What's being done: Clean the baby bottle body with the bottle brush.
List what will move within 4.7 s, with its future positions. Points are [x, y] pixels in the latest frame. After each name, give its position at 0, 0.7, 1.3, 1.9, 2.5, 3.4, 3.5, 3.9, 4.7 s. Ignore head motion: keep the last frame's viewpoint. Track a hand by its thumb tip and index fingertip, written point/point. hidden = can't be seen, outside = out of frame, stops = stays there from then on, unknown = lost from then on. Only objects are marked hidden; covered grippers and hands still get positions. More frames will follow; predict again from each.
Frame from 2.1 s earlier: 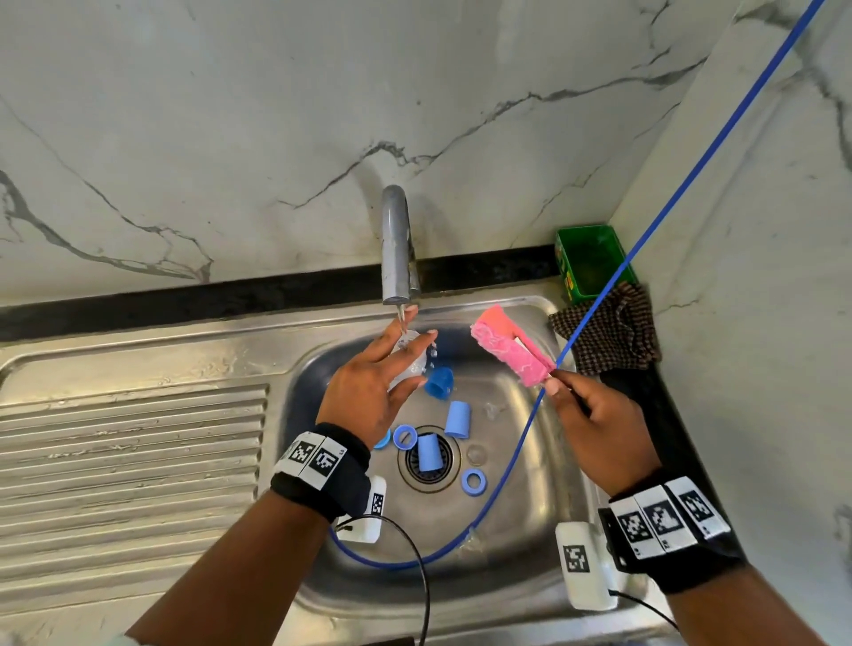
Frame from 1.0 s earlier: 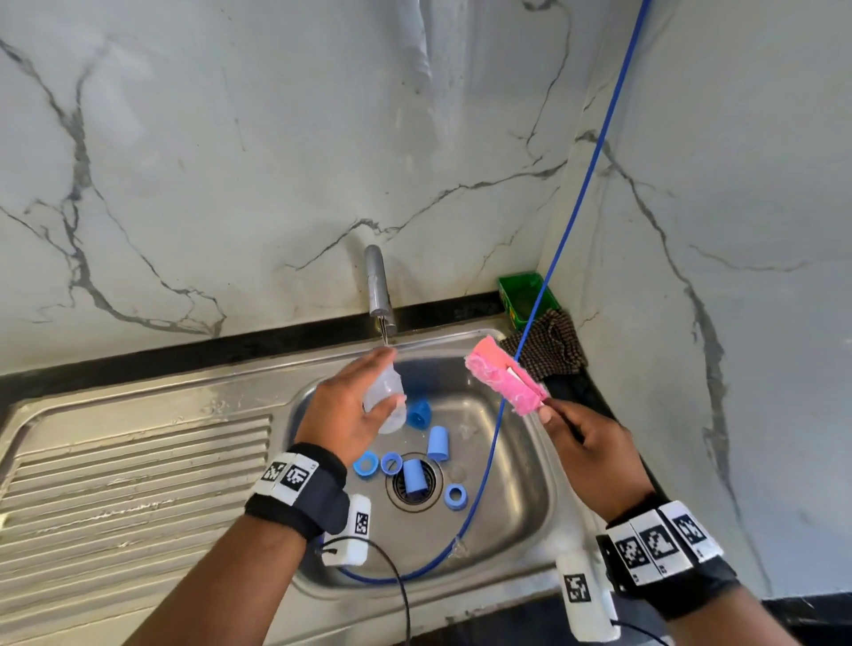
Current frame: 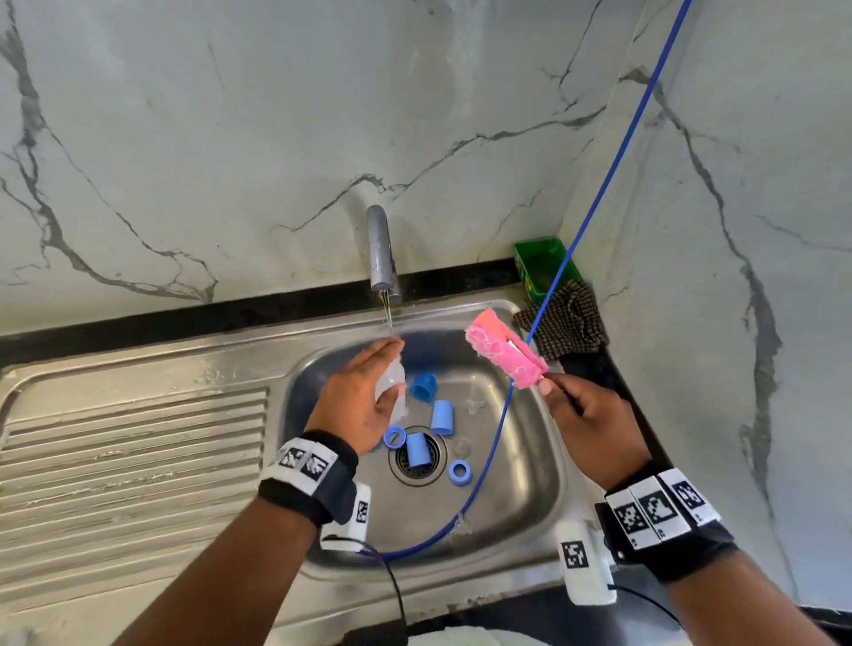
pink sponge bottle brush: [510, 352] [495, 355] [515, 368] [503, 358] [479, 342] [493, 343] [497, 345] [516, 356] [506, 359]
clear baby bottle body: [393, 390] [366, 342] [384, 373] [382, 365] [386, 335] [394, 321] [393, 319] [389, 315] [391, 322]
left hand: [397, 387]/[398, 341] [347, 344]/[378, 339] [373, 373]/[407, 383] [363, 355]/[401, 374] [371, 329]/[404, 351] [379, 319]/[413, 334] [380, 316]/[414, 332] [375, 313]/[412, 328] [413, 329]/[388, 294]
right hand: [542, 383]/[530, 383] [531, 388]/[519, 384] [553, 405]/[540, 400] [535, 388]/[524, 385] [507, 366]/[498, 360] [523, 371]/[512, 366] [529, 375]/[516, 368] [550, 389]/[538, 379] [542, 392]/[528, 389]

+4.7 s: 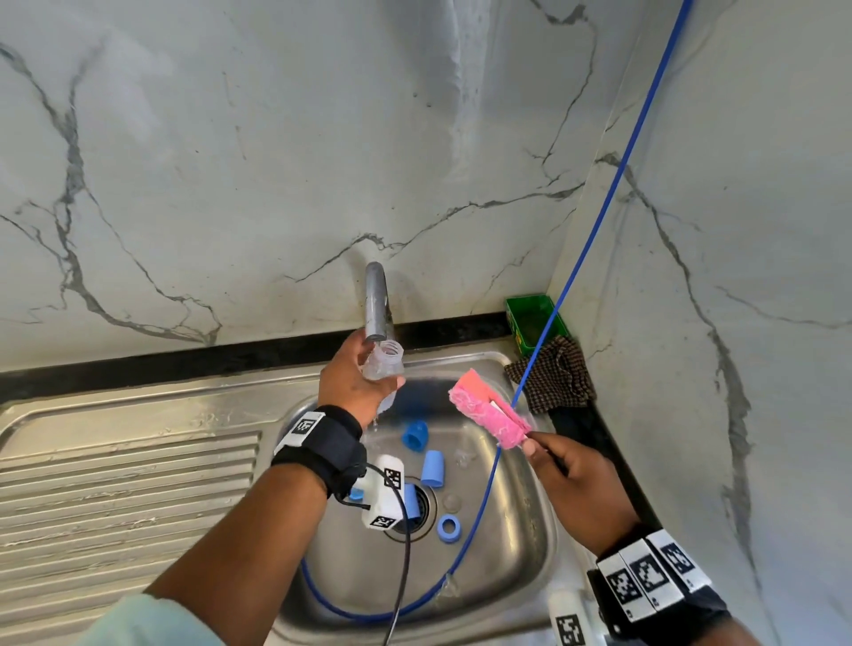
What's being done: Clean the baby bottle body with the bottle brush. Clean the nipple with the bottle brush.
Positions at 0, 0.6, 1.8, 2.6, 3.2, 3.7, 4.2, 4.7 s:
pink sponge bottle brush: [493, 412] [506, 418] [532, 454] [367, 455] [220, 498] [237, 493] [375, 447] [499, 424]
clear baby bottle body: [383, 372] [384, 391] [391, 428] [250, 556] outside outside outside outside
left hand: [404, 378]/[381, 344] [399, 390]/[373, 341] [392, 405]/[425, 419] [264, 570]/[245, 524] outside outside/[5, 591] [219, 550]/[212, 491] [426, 480]/[427, 465]
right hand: [526, 445]/[513, 442] [541, 456]/[528, 456] [568, 494]/[553, 502] [405, 481]/[393, 490] [260, 521]/[247, 522] [276, 515]/[266, 515] [412, 472]/[398, 479] [522, 463]/[515, 450]

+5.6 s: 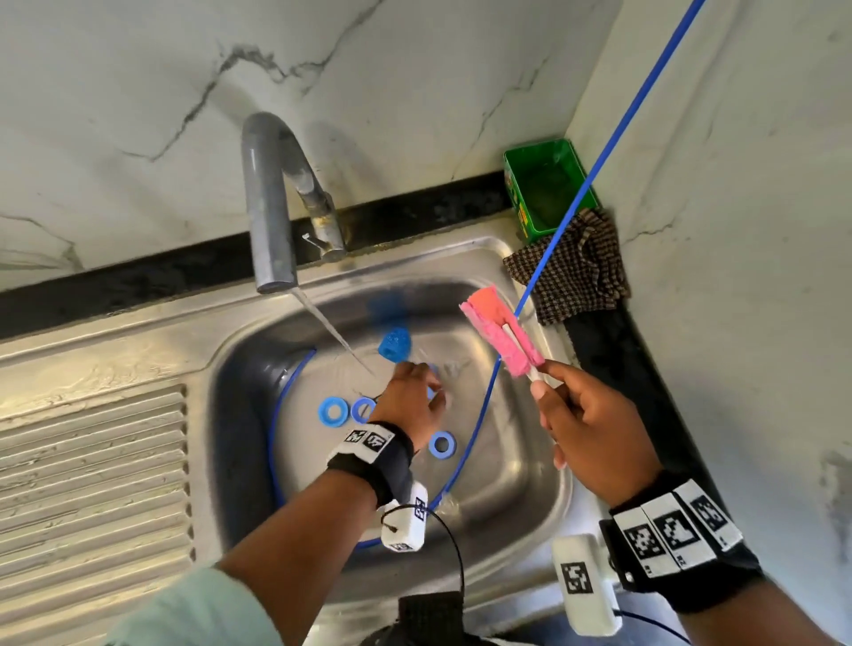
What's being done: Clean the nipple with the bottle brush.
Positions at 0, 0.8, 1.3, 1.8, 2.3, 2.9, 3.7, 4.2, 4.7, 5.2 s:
pink sponge bottle brush: [506, 334] [358, 446] [313, 467] [422, 386] [467, 349] [407, 384] [147, 531] [225, 495] [296, 530] [269, 531]
clear silicone nipple: hidden [352, 515] [330, 559] [327, 421] [334, 340] [329, 396] [233, 532] [256, 521] [241, 556] [223, 601]
left hand: [441, 391]/[434, 389] [346, 521]/[350, 465] [319, 554]/[350, 557] [322, 413]/[346, 407] [333, 334]/[356, 334] [314, 401]/[343, 390] [221, 529]/[251, 500] [254, 521]/[289, 489] [283, 496]/[303, 465] [241, 565]/[270, 554]
right hand: [538, 383]/[529, 366] [359, 546]/[400, 547] [352, 540]/[358, 573] [450, 455]/[450, 477] [492, 409]/[491, 430] [457, 452]/[435, 402] [268, 602]/[182, 535] [348, 563]/[270, 504] [417, 542]/[347, 521] [366, 567]/[310, 526]

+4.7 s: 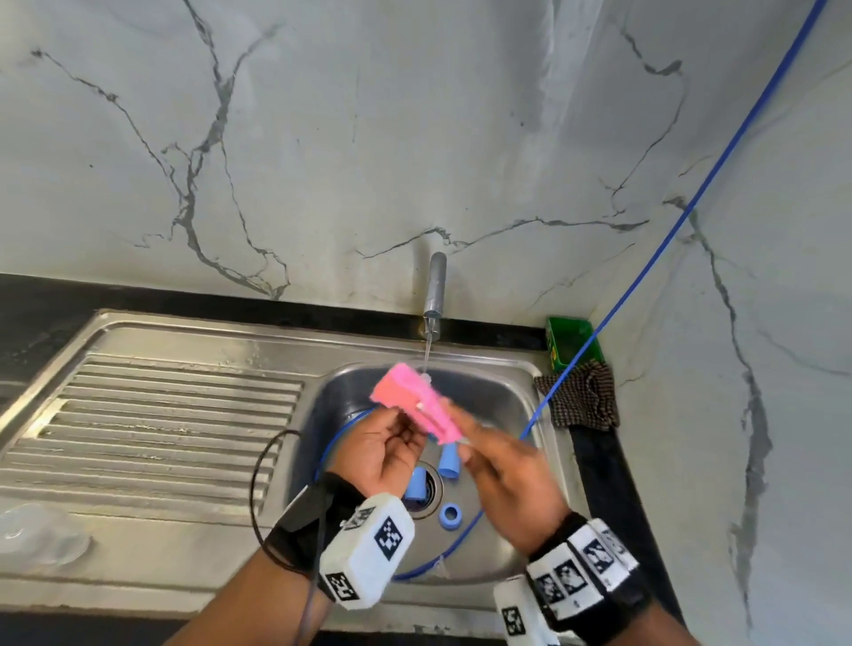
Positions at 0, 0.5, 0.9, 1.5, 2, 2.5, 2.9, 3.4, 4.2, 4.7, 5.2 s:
pink sponge bottle brush: [421, 405] [411, 399] [353, 403] [407, 423] [423, 402] [433, 410] [391, 422] [418, 418] [461, 387] [412, 424] [414, 407]
clear silicone nipple: [393, 408] [390, 412] [376, 391] [428, 405] [431, 431] [419, 429] [413, 401] [410, 409] [405, 421] [386, 431] hidden
left hand: [412, 397]/[424, 389] [399, 403]/[413, 403] [374, 398]/[388, 396] [435, 414]/[450, 411] [441, 423]/[450, 418] [433, 430]/[434, 421] [418, 411]/[428, 410] [448, 423]/[463, 424] [420, 420]/[416, 425] [398, 445]/[400, 418] [415, 441]/[419, 439]
right hand: [469, 446]/[454, 396] [445, 439]/[433, 398] [412, 446]/[371, 407] [473, 447]/[431, 422] [471, 437]/[453, 397] [474, 444]/[457, 405] [452, 450]/[412, 424] [476, 458]/[452, 413] [494, 438]/[490, 393] [452, 464]/[441, 421] [448, 451]/[445, 406]

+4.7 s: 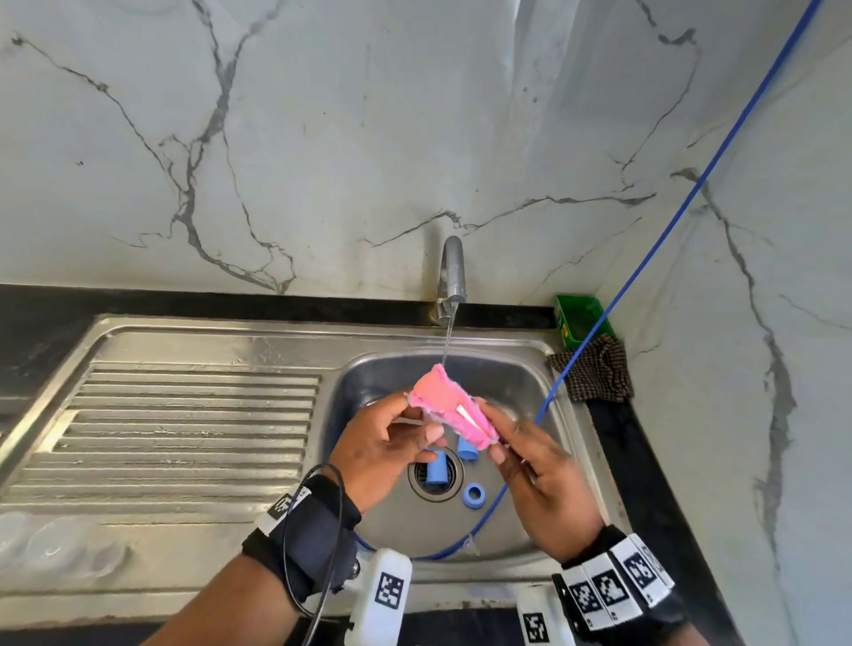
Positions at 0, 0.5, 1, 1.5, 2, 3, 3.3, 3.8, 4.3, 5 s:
pink sponge bottle brush: [454, 408] [460, 391] [457, 337] [430, 324] [405, 331] [458, 323] [436, 325] [414, 322] [443, 327] [454, 308]
left hand: [442, 429]/[441, 403] [464, 424]/[466, 422] [470, 373]/[472, 381] [415, 342]/[424, 355] [404, 352]/[415, 376] [448, 335]/[453, 359] [426, 339]/[434, 362] [422, 357]/[426, 383] [429, 331]/[435, 355] [473, 349]/[480, 372]
right hand: [497, 444]/[484, 403] [497, 432]/[492, 388] [497, 381]/[492, 333] [465, 371]/[465, 322] [447, 367]/[444, 331] [496, 369]/[492, 326] [473, 375]/[470, 332] [449, 368]/[451, 329] [477, 366]/[474, 326] [491, 353]/[488, 314]

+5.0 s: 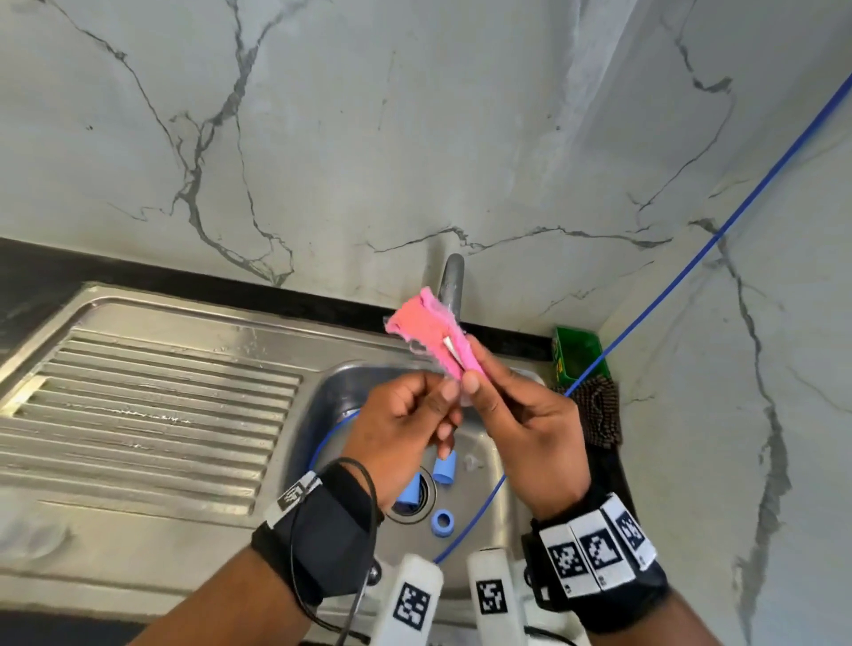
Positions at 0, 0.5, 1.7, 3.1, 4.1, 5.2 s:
pink sponge bottle brush: [438, 334] [390, 359] [454, 382] [507, 374] [484, 371] [503, 372]
clear silicone nipple: hidden hidden hidden [430, 390] [431, 368] [433, 350]
left hand: [452, 381]/[457, 406] [375, 366]/[384, 391] [456, 411]/[453, 403] [442, 394]/[445, 380] [450, 375]/[434, 378] [423, 344]/[438, 351]
right hand: [471, 389]/[474, 347] [417, 405]/[422, 360] [491, 416]/[493, 373] [521, 407]/[524, 380] [499, 394]/[501, 371] [519, 398]/[522, 375]

